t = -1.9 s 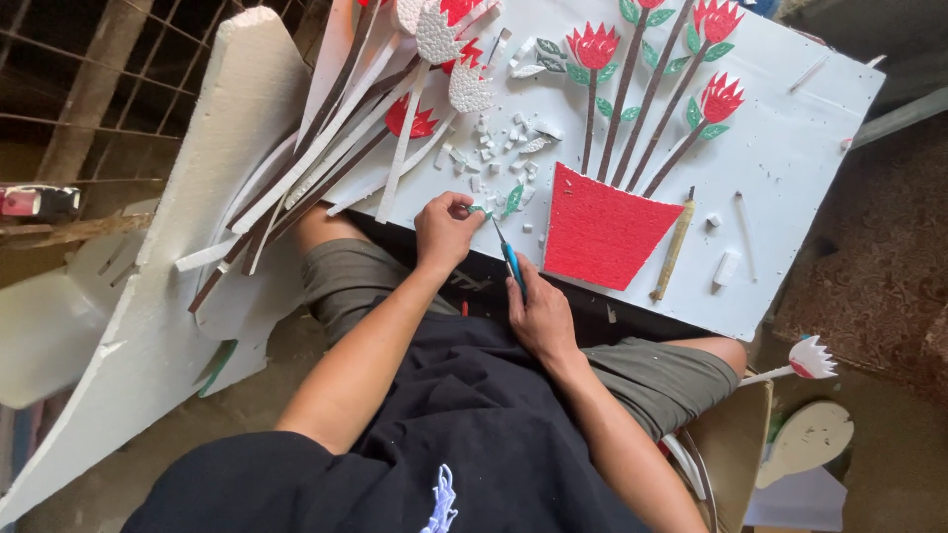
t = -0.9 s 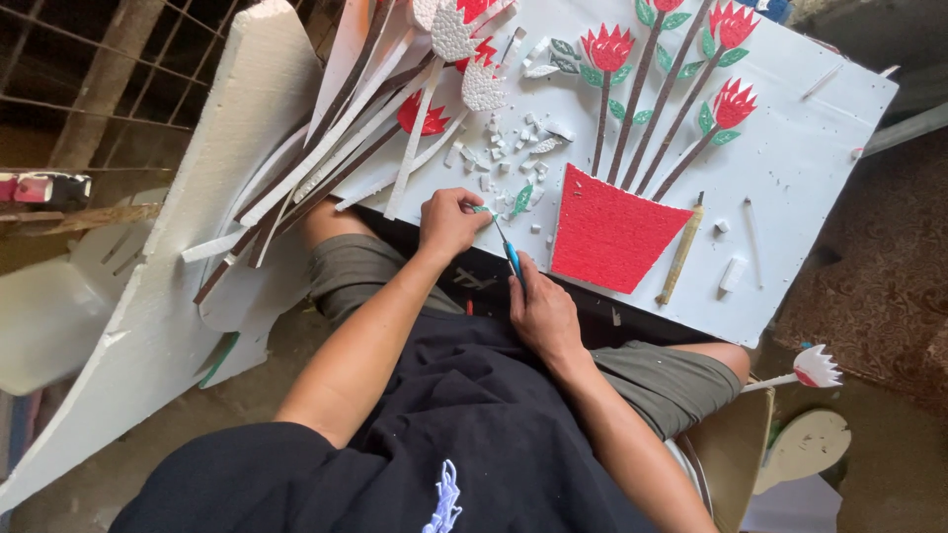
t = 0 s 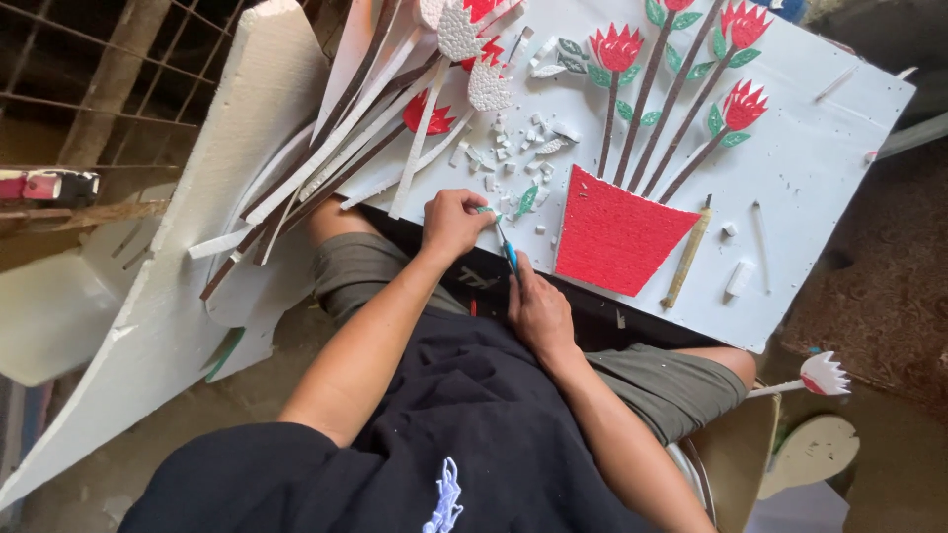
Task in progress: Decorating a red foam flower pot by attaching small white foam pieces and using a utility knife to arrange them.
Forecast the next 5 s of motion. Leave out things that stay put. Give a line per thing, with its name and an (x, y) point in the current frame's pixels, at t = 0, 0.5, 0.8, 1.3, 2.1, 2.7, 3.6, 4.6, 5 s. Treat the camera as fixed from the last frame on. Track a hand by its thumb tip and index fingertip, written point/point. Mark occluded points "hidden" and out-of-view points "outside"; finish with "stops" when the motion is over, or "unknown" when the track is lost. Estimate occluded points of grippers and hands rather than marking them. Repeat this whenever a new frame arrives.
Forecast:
blue utility knife: (511, 256) (616, 273) (753, 280) (749, 279) (742, 270) (744, 274) (745, 273) (726, 279) (726, 279)
green foam leaf: (486, 212) (531, 177) (659, 140) (676, 134) stops
left hand: (492, 218)/(485, 206) (533, 187)/(529, 165) (652, 147)/(665, 138) (666, 129)/(680, 123) (671, 135)/(682, 128) (668, 136)/(679, 129) (670, 139)/(680, 126) (529, 222)/(533, 192) (523, 217)/(535, 194)
right hand: (512, 281)/(516, 255) (602, 291)/(613, 262) (734, 293)/(751, 281) (727, 291)/(748, 280) (719, 283)/(742, 270) (722, 286)/(746, 272) (722, 284)/(748, 269) (703, 295)/(749, 279) (700, 309)/(736, 291)

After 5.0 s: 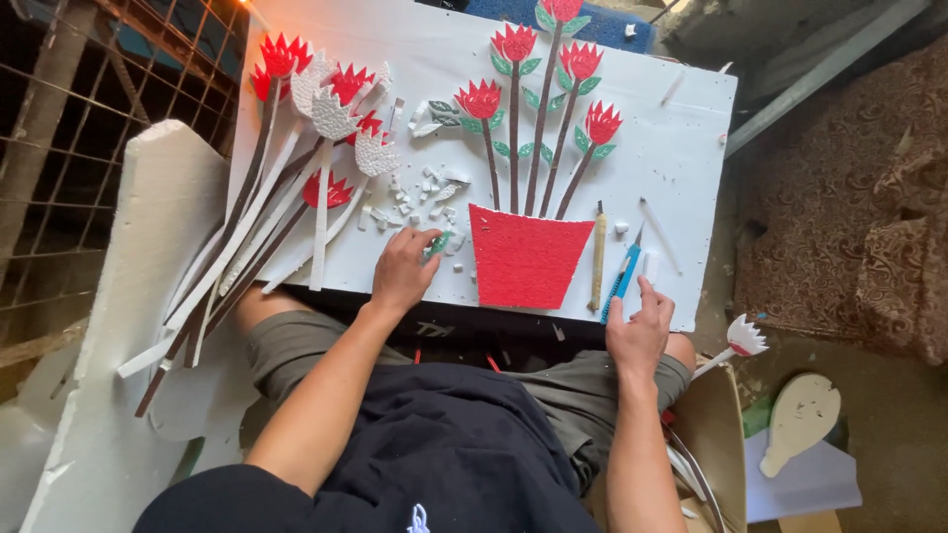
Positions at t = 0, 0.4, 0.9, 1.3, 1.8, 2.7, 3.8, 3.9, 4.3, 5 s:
blue utility knife: (624, 275) (624, 275) (627, 263) (639, 270) (456, 284) (434, 285) (428, 281) (432, 287) (445, 296) (444, 294)
green foam leaf: (438, 244) (431, 243) (409, 259) (422, 251) (424, 248) (423, 255) stops
left hand: (435, 258)/(439, 236) (430, 258)/(426, 230) (413, 277)/(403, 249) (423, 266)/(418, 237) (428, 262)/(422, 238) (422, 264)/(419, 243) (422, 263)/(420, 246) (422, 264)/(420, 246) (419, 264)/(413, 247) (410, 269)/(411, 245)
right hand: (616, 303)/(640, 278) (621, 295)/(642, 274) (618, 278)/(645, 260) (623, 287)/(654, 261) (458, 310)/(463, 269) (441, 314)/(445, 277) (436, 310)/(438, 275) (440, 318)/(442, 284) (452, 326)/(455, 287) (452, 322)/(453, 283)

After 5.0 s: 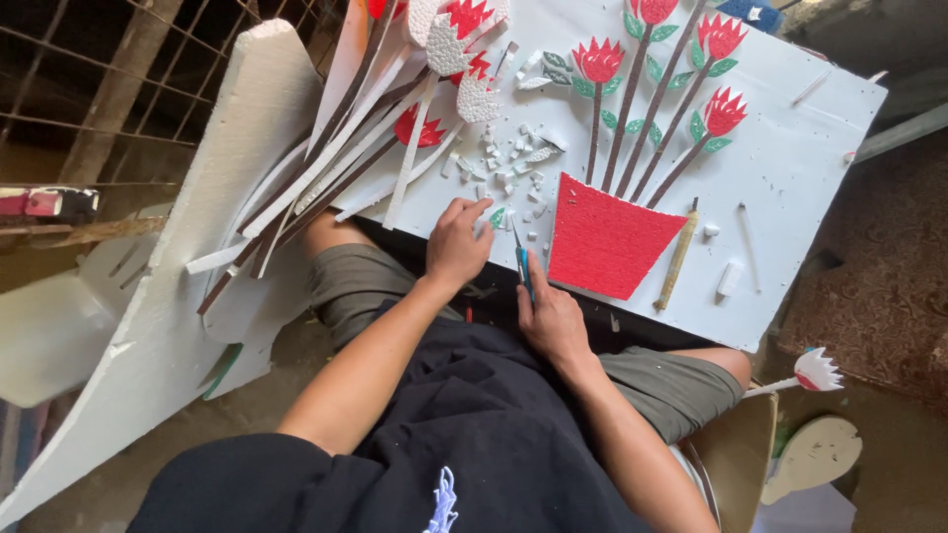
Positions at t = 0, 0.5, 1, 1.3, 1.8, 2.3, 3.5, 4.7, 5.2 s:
blue utility knife: (521, 262) (524, 264) (509, 245) (507, 243) (508, 240) (505, 243) (502, 254) (524, 260) (602, 221)
green foam leaf: (498, 218) (488, 213) (490, 216) (490, 218) (492, 220) (491, 219) (493, 220) (483, 216) (569, 224)
left hand: (487, 228)/(492, 204) (468, 221)/(480, 196) (485, 217)/(485, 203) (484, 218)/(488, 210) (483, 218)/(489, 211) (485, 218)/(489, 212) (490, 219)/(489, 214) (488, 227)/(485, 204) (574, 236)/(563, 217)
right hand: (520, 292)/(529, 253) (524, 293)/(528, 253) (517, 277)/(515, 241) (517, 273)/(512, 237) (522, 271)/(515, 238) (510, 280)/(512, 242) (500, 285)/(509, 250) (522, 288)/(531, 250) (581, 227)/(578, 235)

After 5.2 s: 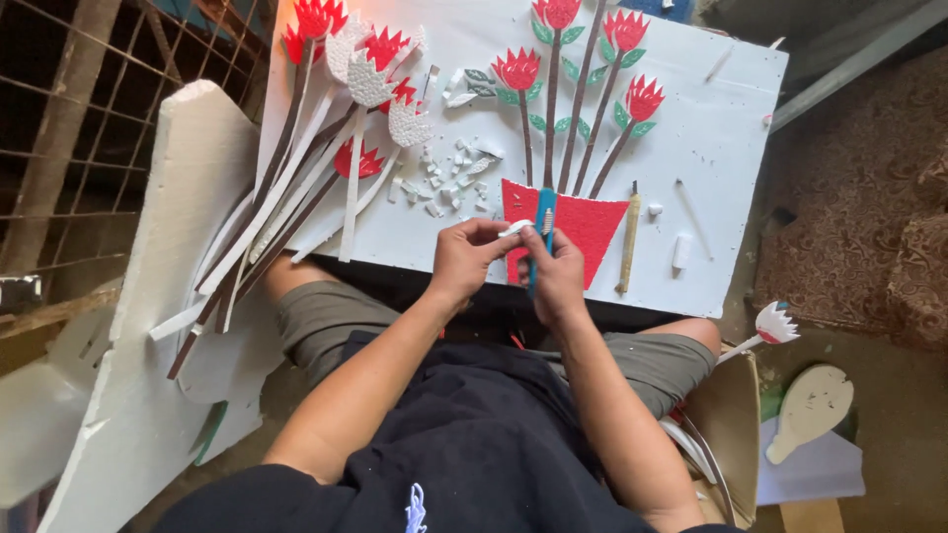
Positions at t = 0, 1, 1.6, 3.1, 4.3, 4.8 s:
blue utility knife: (544, 219) (487, 187) (478, 199) (444, 296) (432, 280) (484, 304)
green foam leaf: (514, 228) (474, 218) (464, 223) (442, 238) stops
left hand: (521, 238)/(508, 222) (475, 225)/(469, 206) (460, 204)/(453, 193) (445, 235)/(453, 220) (448, 234)/(452, 222) (443, 233)/(445, 221)
right hand: (525, 229)/(525, 237) (472, 211)/(480, 208) (468, 228)/(475, 216) (473, 310)/(473, 282) (465, 301)/(466, 270) (508, 325)/(506, 288)

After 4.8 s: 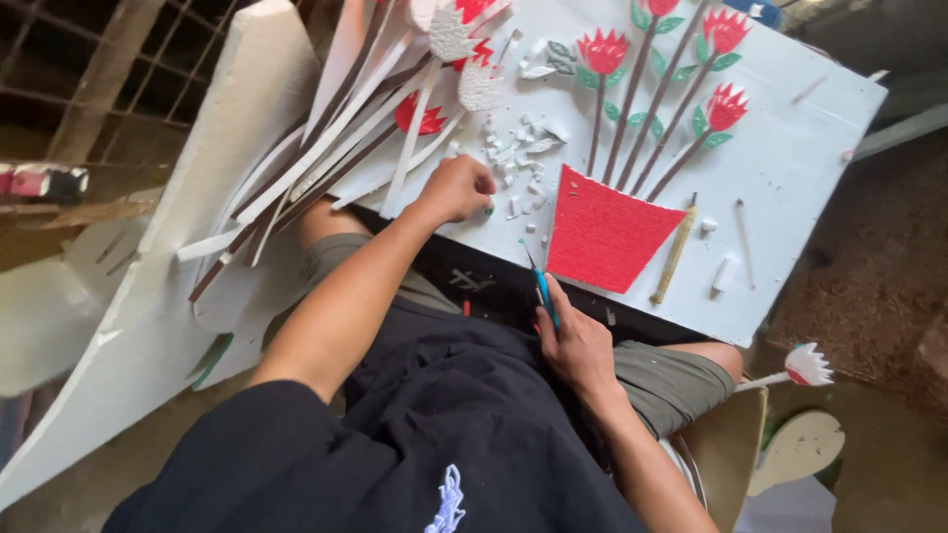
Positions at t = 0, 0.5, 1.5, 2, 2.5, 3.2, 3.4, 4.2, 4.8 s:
blue utility knife: (542, 289) (520, 256) (791, 198) stops
green foam leaf: (487, 209) (530, 213) (630, 222) (675, 175) (677, 142) (709, 172) stops
thin translucent glue stick: (745, 243) (745, 243) (745, 243) (745, 243) (745, 243) (745, 243) (745, 243) (743, 221) outside
left hand: (488, 208)/(493, 195) (463, 187)/(464, 167) (636, 226)/(637, 198) (570, 202)/(560, 207) (493, 204)/(482, 231) (494, 207)/(483, 230) (483, 196)/(479, 226) (490, 180)/(487, 204) (490, 203)/(478, 211)
right hand: (541, 314)/(546, 276) (518, 285)/(516, 255) (704, 219)/(717, 198) (685, 185)/(690, 168) (682, 148)/(678, 136) (722, 182)/(722, 155) (778, 198)/(782, 185) (742, 239)/(744, 245) outside

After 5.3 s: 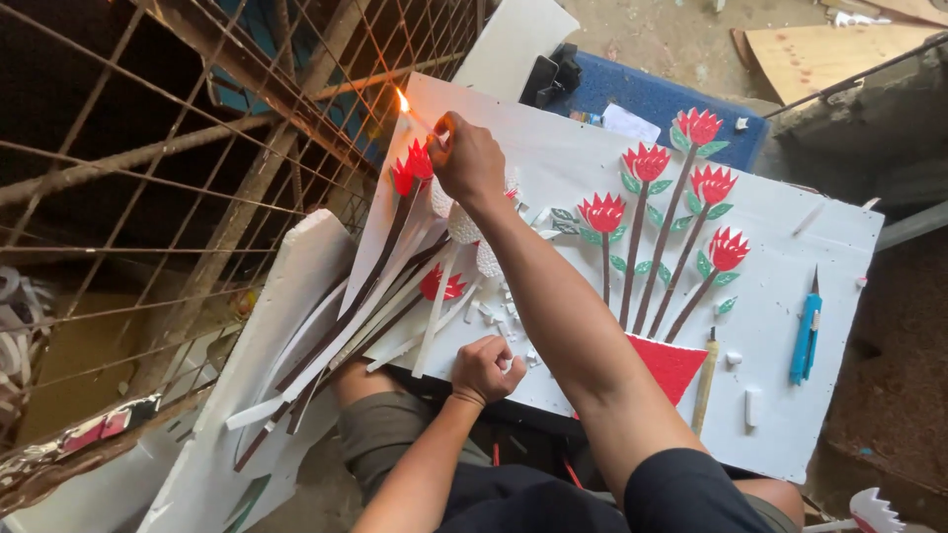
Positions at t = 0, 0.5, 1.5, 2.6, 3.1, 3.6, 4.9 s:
green foam leaf: (664, 274) (664, 274) (664, 274) hidden (670, 275) (689, 301) (677, 283)
thin translucent glue stick: (424, 126) (419, 126) (693, 280) (800, 376) (804, 373) (818, 376) (850, 380)
left hand: (518, 360)/(504, 364) (517, 360)/(502, 364) (512, 353)/(500, 366) (664, 279)/(672, 271) (664, 280)/(672, 270) (685, 302)/(690, 290) (671, 288)/(686, 277)
right hand: (429, 141)/(437, 135) (426, 140)/(434, 134) (631, 274)/(637, 269) (703, 364)/(697, 355) (709, 364)/(701, 354) (716, 351)/(710, 336) (726, 343)/(727, 331)

